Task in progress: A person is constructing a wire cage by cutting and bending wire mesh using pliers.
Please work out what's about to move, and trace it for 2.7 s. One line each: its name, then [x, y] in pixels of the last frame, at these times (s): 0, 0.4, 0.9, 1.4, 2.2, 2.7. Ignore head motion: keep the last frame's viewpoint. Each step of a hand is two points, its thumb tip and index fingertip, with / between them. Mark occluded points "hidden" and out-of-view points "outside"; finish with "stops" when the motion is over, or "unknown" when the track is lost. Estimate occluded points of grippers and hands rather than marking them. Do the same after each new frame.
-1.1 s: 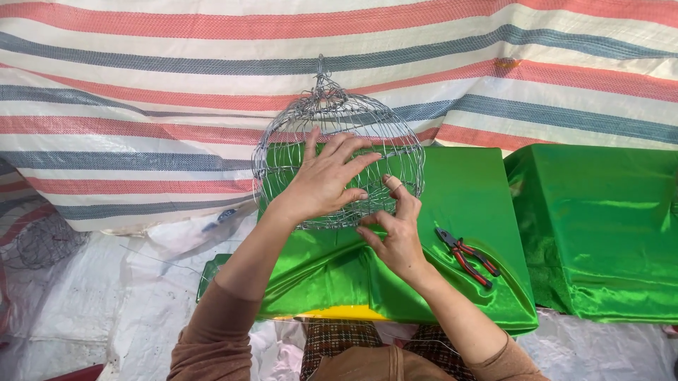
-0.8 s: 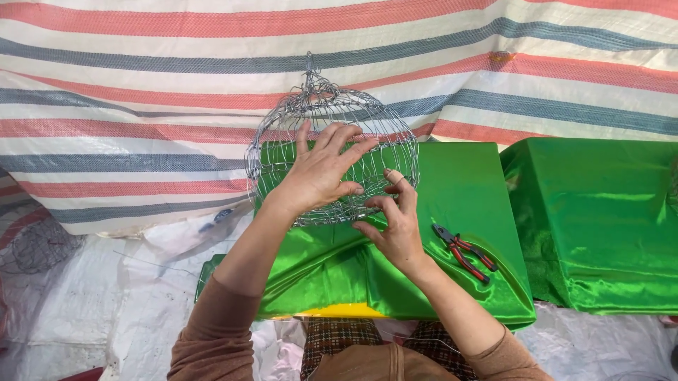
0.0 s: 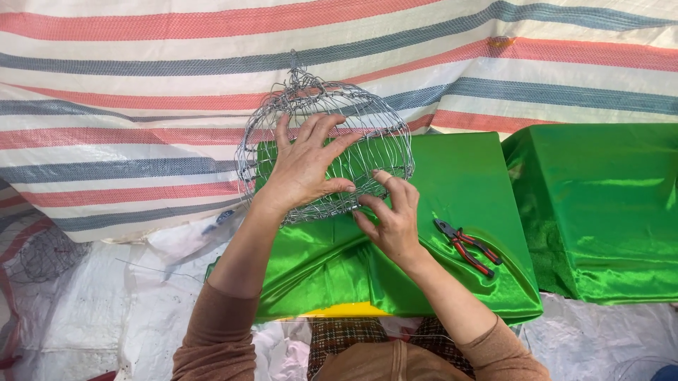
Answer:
dome-shaped wire cage: [323, 148] [322, 146] [321, 140] [319, 134] [323, 131] [322, 129]
left hand: [356, 191]/[357, 136] [358, 183]/[355, 131] [351, 161]/[345, 113] [321, 193]/[308, 172] [329, 186]/[320, 176] [319, 189]/[317, 181]
right hand: [353, 209]/[361, 201] [365, 212]/[365, 203] [359, 222]/[360, 199] [348, 170]/[351, 168] [347, 178]/[344, 174] [339, 173]/[342, 179]

